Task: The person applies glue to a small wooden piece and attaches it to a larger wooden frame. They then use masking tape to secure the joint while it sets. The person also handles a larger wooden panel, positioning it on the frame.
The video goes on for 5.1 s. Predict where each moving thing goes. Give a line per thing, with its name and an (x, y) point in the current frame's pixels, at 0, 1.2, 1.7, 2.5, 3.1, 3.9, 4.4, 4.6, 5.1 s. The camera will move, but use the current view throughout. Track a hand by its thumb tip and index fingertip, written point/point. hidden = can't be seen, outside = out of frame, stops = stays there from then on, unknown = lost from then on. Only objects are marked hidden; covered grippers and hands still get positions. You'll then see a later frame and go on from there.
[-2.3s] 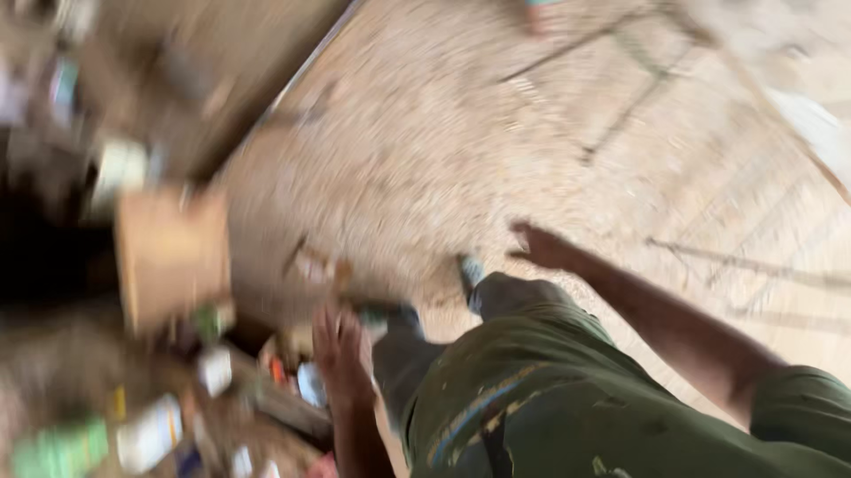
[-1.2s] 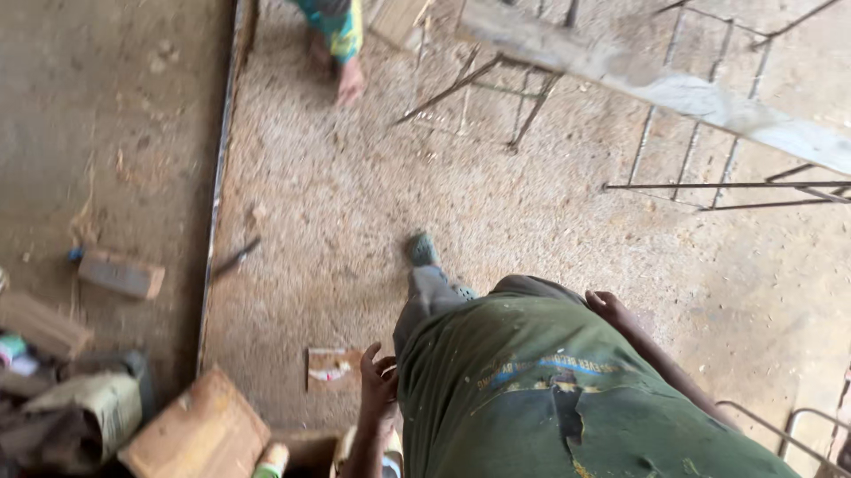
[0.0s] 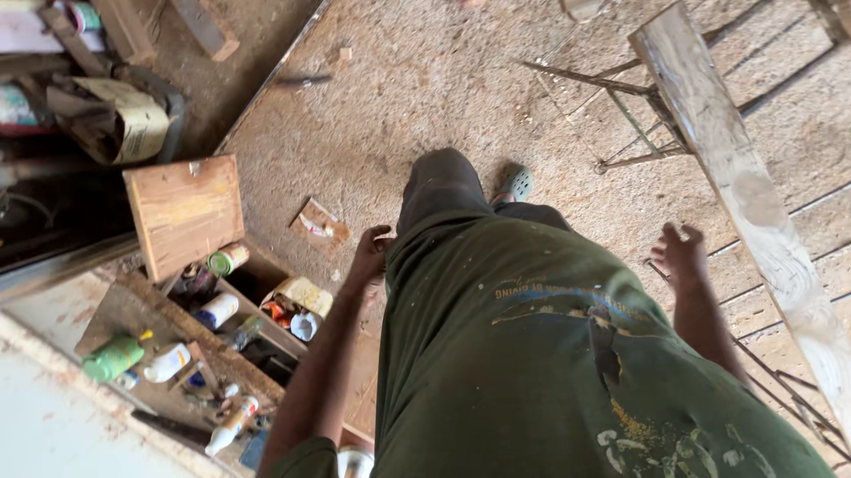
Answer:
small rounded wooden piece: hidden hidden (581, 7) outside hidden hidden outside outside outside
left hand: (399, 240)/(389, 226) (308, 64)/(318, 54) outside outside unknown
right hand: (663, 221)/(678, 222) (526, 94)/(543, 95) outside outside unknown

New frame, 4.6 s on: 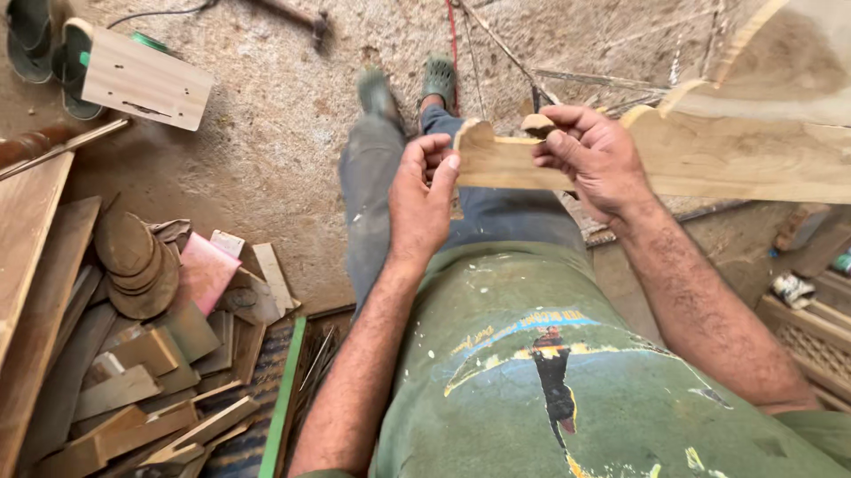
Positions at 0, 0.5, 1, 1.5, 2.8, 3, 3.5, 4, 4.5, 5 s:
small rounded wooden piece: (537, 126) (507, 102) (488, 120) (473, 95) (486, 121) (486, 126) (471, 116) (467, 128) (463, 128) (465, 121)
left hand: (453, 160)/(446, 141) (439, 127)/(436, 116) (438, 89)/(446, 83) (451, 78)/(452, 72) (445, 95)/(451, 91) (436, 100)/(446, 102) (456, 123)/(455, 94) (458, 130)/(449, 110) (457, 126)/(449, 108) (454, 122)/(456, 105)
right hand: (554, 136)/(545, 117) (518, 110)/(512, 91) (502, 116)/(495, 110) (495, 101)/(490, 99) (498, 122)/(495, 118) (497, 128)/(495, 124) (490, 135)/(484, 130) (492, 130)/(486, 134) (488, 131)/(480, 133) (493, 133)/(476, 124)

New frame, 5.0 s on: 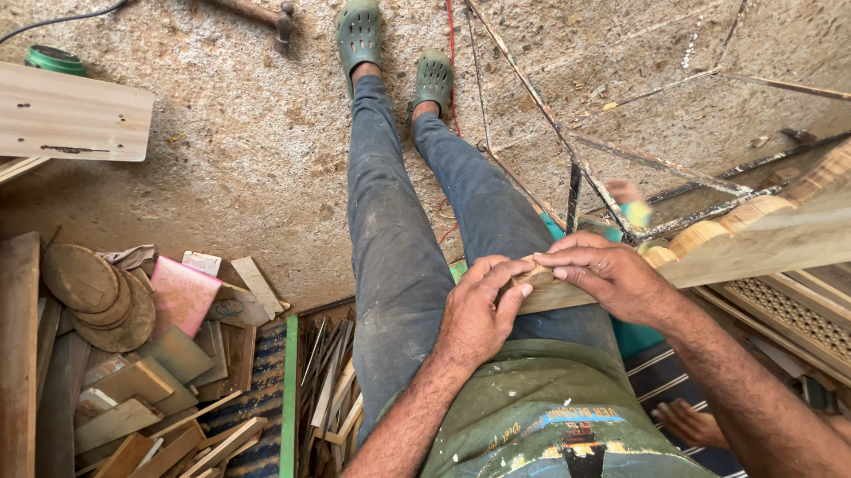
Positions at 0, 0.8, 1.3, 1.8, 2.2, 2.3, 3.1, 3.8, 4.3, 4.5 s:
left hand: (526, 289)/(527, 263) (528, 287)/(529, 266) (531, 293)/(522, 256) (529, 290)/(528, 266) (526, 290)/(517, 262) (527, 290)/(502, 251) (522, 294)/(514, 275) (524, 294)/(507, 253) (541, 293)/(552, 254) (549, 288)/(558, 256)
right hand: (561, 277)/(539, 260) (556, 287)/(539, 256) (553, 290)/(551, 254) (552, 287)/(547, 262) (551, 286)/(547, 261) (551, 286)/(549, 257) (551, 288)/(548, 262) (549, 288)/(545, 259) (583, 272)/(598, 237) (601, 251)/(607, 240)

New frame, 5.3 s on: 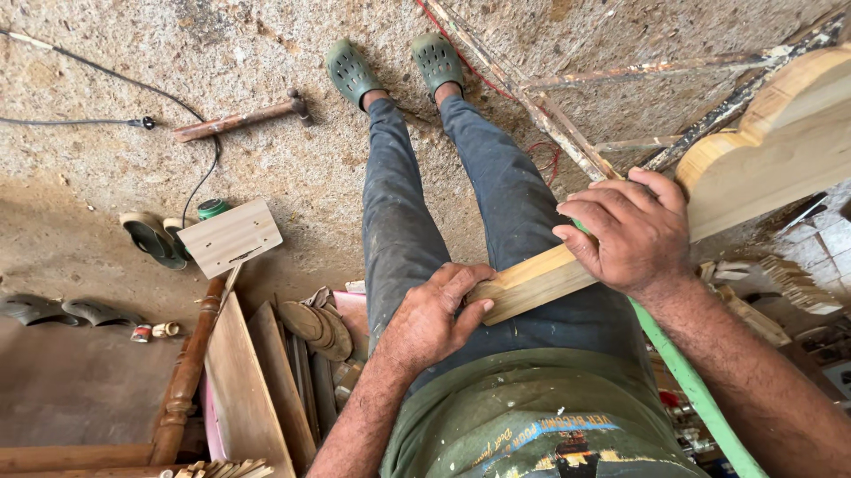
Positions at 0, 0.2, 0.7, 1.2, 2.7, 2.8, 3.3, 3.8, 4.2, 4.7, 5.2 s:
small rounded wooden piece: (477, 284) (480, 281) (482, 279) (483, 279) (484, 279) (482, 280) (486, 280) (493, 276) (465, 294) (461, 291) (457, 293)
left hand: (493, 305)/(496, 272) (484, 316)/(477, 265) (476, 274)/(478, 277) (477, 274)/(481, 279) (476, 273)/(481, 278) (469, 263)/(478, 283) (453, 275)/(478, 277) (459, 281)/(477, 280) (463, 331)/(448, 296) (451, 329)/(443, 304) (449, 330)/(439, 306)
right hand: (559, 226)/(567, 204) (588, 234)/(596, 222) (602, 278)/(617, 266) (588, 271)/(600, 260) (591, 270)/(599, 265) (591, 269)/(600, 264) (602, 265)/(594, 266) (607, 260)/(600, 269) (482, 318)/(467, 290) (473, 306)/(458, 285) (469, 308)/(456, 290)

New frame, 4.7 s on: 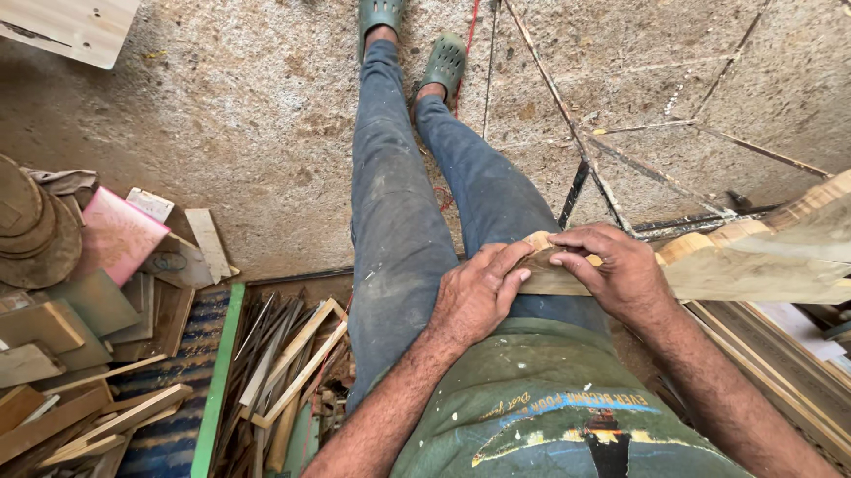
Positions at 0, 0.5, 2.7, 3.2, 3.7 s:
left hand: (523, 273)/(526, 247) (525, 273)/(526, 246) outside/(376, 452) outside outside

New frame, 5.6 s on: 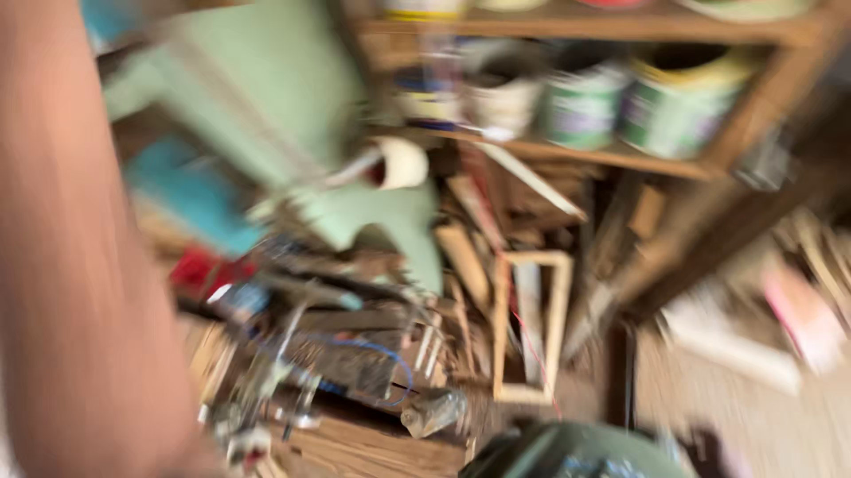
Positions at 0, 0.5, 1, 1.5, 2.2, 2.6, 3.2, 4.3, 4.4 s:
left hand: (496, 102)/outside (817, 454)/(846, 410) outside outside unknown
right hand: (672, 424)/(677, 418) outside outside outside unknown

